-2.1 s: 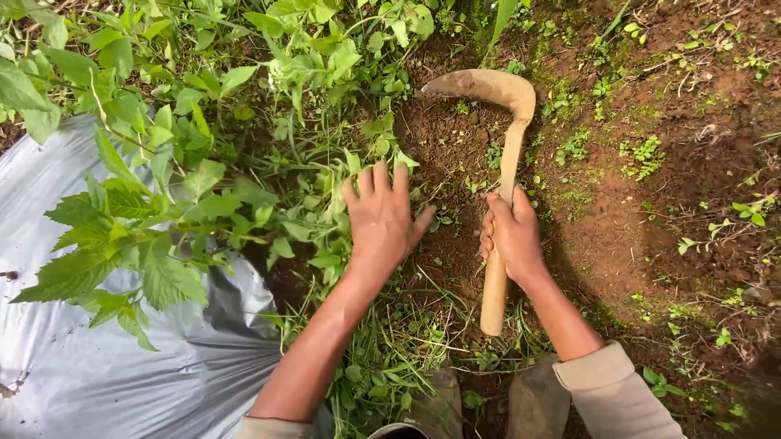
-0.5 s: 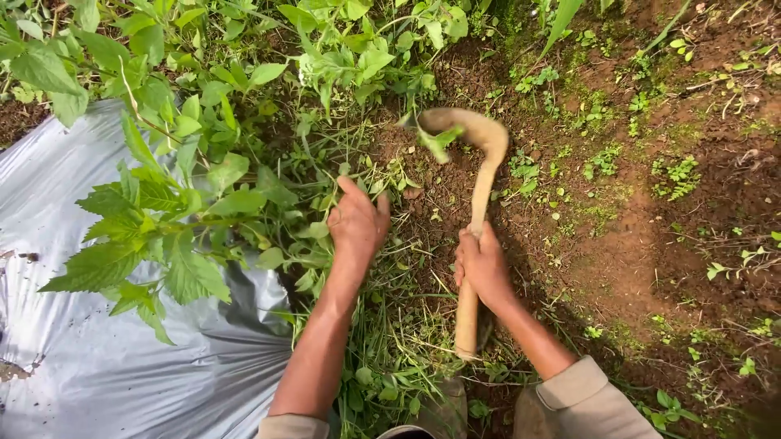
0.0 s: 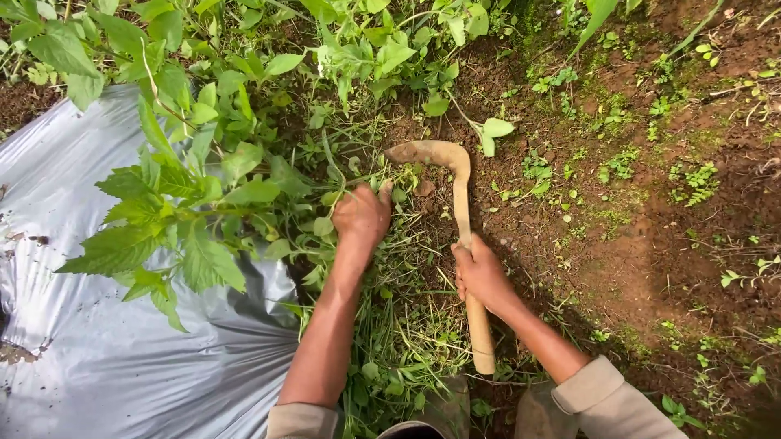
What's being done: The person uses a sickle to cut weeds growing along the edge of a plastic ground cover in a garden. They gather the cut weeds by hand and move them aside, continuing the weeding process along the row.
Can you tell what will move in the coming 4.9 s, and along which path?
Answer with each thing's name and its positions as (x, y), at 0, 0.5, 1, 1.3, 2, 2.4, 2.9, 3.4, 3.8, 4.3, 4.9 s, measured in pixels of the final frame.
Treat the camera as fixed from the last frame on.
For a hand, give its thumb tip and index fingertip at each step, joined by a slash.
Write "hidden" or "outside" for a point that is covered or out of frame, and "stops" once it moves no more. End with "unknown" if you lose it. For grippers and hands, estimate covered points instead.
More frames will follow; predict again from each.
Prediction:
sickle with wooden handle: (463, 219) (452, 215) (472, 190) (444, 229) (490, 199) (497, 192) (501, 194) (504, 225) (470, 257) (507, 193) (488, 169)
pile of small-leaved weeds and grass: (372, 274) (373, 282) (376, 285) (380, 285) (370, 293) (379, 287) (375, 293) (379, 293) (384, 300) (377, 325) (392, 329)
left hand: (394, 195)/(370, 201) (384, 197)/(377, 216) (385, 199)/(382, 219) (382, 204)/(380, 225) (377, 217)/(362, 211) (391, 202)/(374, 183) (388, 211)/(386, 220) (411, 221)/(392, 197) (395, 214)/(388, 202) (422, 286)/(401, 260) (369, 218)/(335, 192)
right hand: (461, 243)/(455, 249) (450, 246)/(445, 248) (470, 222)/(462, 221) (451, 248)/(444, 253) (478, 239)/(475, 235) (496, 228)/(493, 217) (488, 237)/(481, 238) (503, 258)/(496, 256) (480, 283)/(474, 272) (501, 234)/(494, 226) (479, 214)/(473, 216)

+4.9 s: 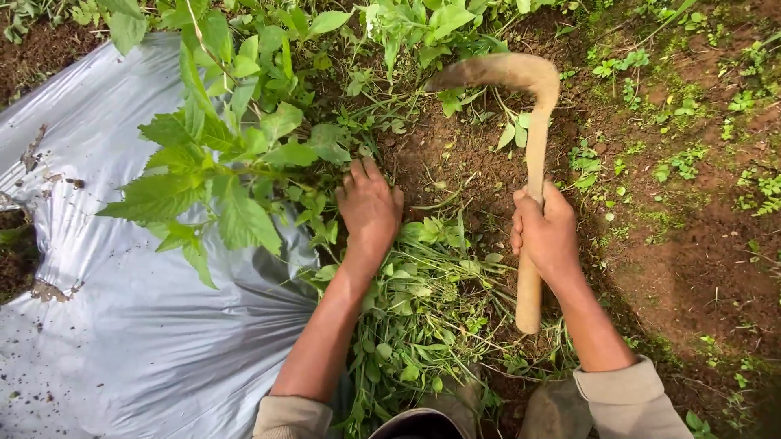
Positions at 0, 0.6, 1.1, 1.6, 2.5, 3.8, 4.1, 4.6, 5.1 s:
sickle with wooden handle: (536, 152) (548, 166) (479, 234) (482, 196) (470, 198) (545, 248) (602, 182) (604, 98) (465, 117)
pile of small-leaved weeds and grass: (415, 307) (415, 307) (415, 307) (415, 307) (402, 316) (431, 311) (415, 315) stops
left hand: (400, 194)/(368, 163) (388, 196)/(390, 209) (391, 202)/(393, 220) (384, 205)/(390, 229) (438, 240)/(432, 260) (478, 250)/(463, 207) (488, 254)/(481, 226) (342, 158)/(347, 132) (258, 154)/(257, 127)
right hand: (520, 199)/(512, 201) (500, 207)/(486, 232) (489, 254)/(484, 262) (486, 219)/(482, 226) (468, 223)/(462, 227) (550, 280)/(546, 266) (592, 223)/(586, 205) (598, 152)/(595, 151) (473, 148)/(467, 143)

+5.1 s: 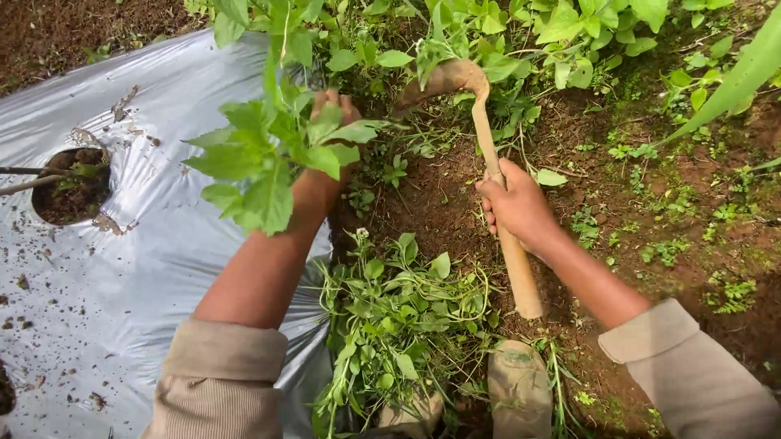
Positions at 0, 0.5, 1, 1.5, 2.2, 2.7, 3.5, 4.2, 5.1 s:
sickle with wooden handle: (489, 156) (455, 163) (445, 170) (444, 177) (445, 168) (449, 167) (482, 125) (470, 144) (484, 114)
tall weed with large serrated leaves: (271, 159) (277, 192) (274, 204) (283, 208) (316, 262) (265, 182) (311, 250) (315, 260) (317, 261)
left hand: (304, 142)/(310, 118) (381, 169)/(383, 155) (363, 159)/(354, 159) (345, 167)/(332, 164) (365, 213)/(333, 197) (361, 142)/(338, 138) (365, 178)/(351, 191) (353, 175)/(354, 192) (360, 181)/(357, 194)
right hand: (490, 184)/(486, 178) (456, 184)/(452, 187) (443, 192)/(442, 199) (441, 202)/(440, 213) (444, 196)/(440, 201) (448, 192)/(446, 195) (476, 161)/(468, 165) (464, 170)/(460, 176) (462, 169)/(459, 177)

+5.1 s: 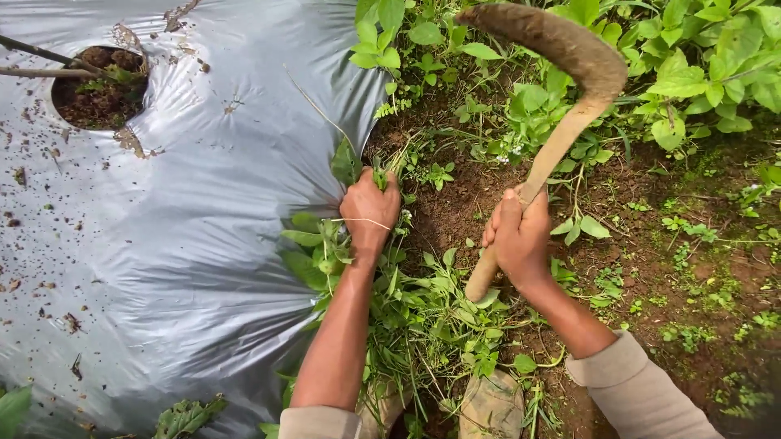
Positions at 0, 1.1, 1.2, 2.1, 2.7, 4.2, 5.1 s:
sickle with wooden handle: (552, 152) (478, 206) (492, 201) (511, 222) (609, 184) outside (633, 236)
tall weed with large serrated leaves: (323, 244) (326, 262) (328, 268) (339, 281) stops
handful of low leafy weeds: hidden hidden hidden hidden hidden (567, 131) (526, 115)
left hand: (393, 176)/(384, 187) (391, 201)/(381, 201) (391, 207)/(383, 206) (427, 245)/(408, 226) (450, 197)/(449, 198) (638, 240)/(670, 198) (561, 148)/(547, 138)
right hand: (509, 201)/(502, 208) (488, 231)/(481, 241) (495, 232)/(487, 244) (516, 249)/(512, 240) (588, 215)/(576, 216) outside (593, 245)/(587, 239)

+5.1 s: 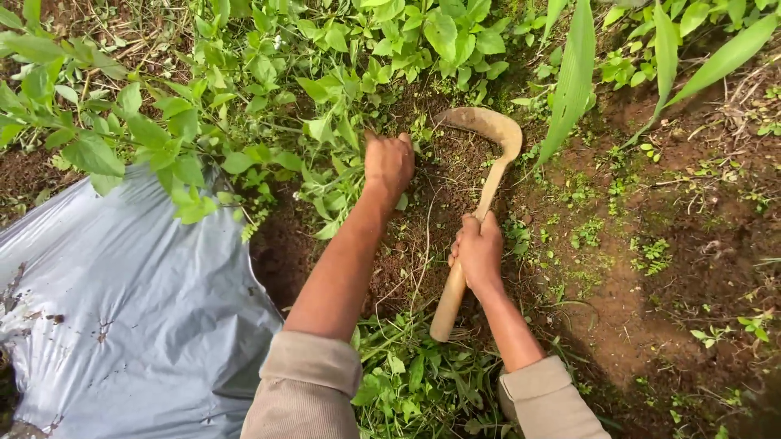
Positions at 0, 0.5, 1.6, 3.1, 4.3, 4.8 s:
sickle with wooden handle: (489, 193) (525, 195) (519, 189) (450, 206) (455, 215) (463, 195)
handful of low leafy weeds: (342, 171) (346, 176) (330, 187) (342, 201) (342, 205) (341, 209)
left hand: (407, 158)/(392, 158) (399, 166)/(395, 149) (385, 171)/(372, 168) (391, 167)/(358, 174) (373, 186)/(365, 189) (373, 190)/(364, 195)
right hand: (469, 219)/(464, 217) (486, 219)/(474, 227) (485, 214)/(480, 215) (451, 224)/(445, 226) (446, 243)/(437, 245) (432, 227)/(425, 246)

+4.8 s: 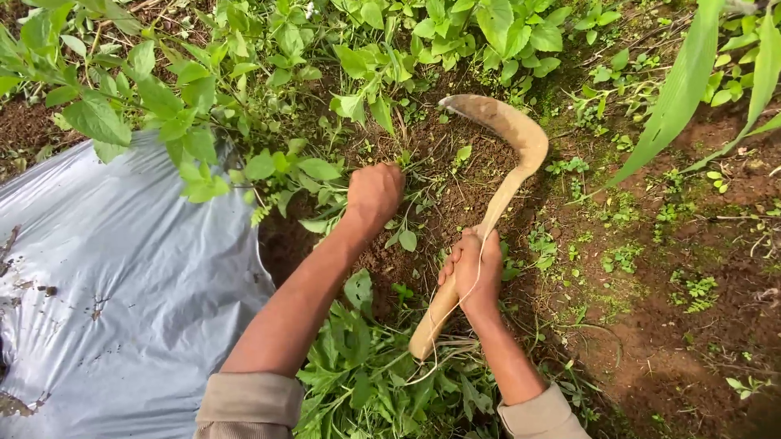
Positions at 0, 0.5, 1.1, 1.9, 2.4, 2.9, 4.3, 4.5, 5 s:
sickle with wooden handle: (498, 205) (455, 229) (516, 207) (507, 206) (489, 169) (494, 199) (462, 241) (490, 188) (507, 189)
handful of low leafy weeds: (362, 205) (364, 205) (363, 212) (358, 219) (361, 221) (351, 238) (376, 258) stops
left hand: (395, 184)/(384, 189) (390, 187)/(383, 190) (383, 191)/(379, 193) (383, 204)/(377, 198) (381, 207)/(377, 205) (383, 248)/(372, 247) (353, 204)/(348, 196) (343, 201)/(342, 203) (345, 204)/(345, 203)
right hand: (459, 236)/(450, 256) (444, 251)/(439, 252) (476, 234)/(463, 244) (489, 235)/(481, 239) (467, 211)/(461, 216) (482, 235)/(476, 235) (466, 247)/(461, 250) (477, 226)/(469, 227) (489, 227)/(482, 228)

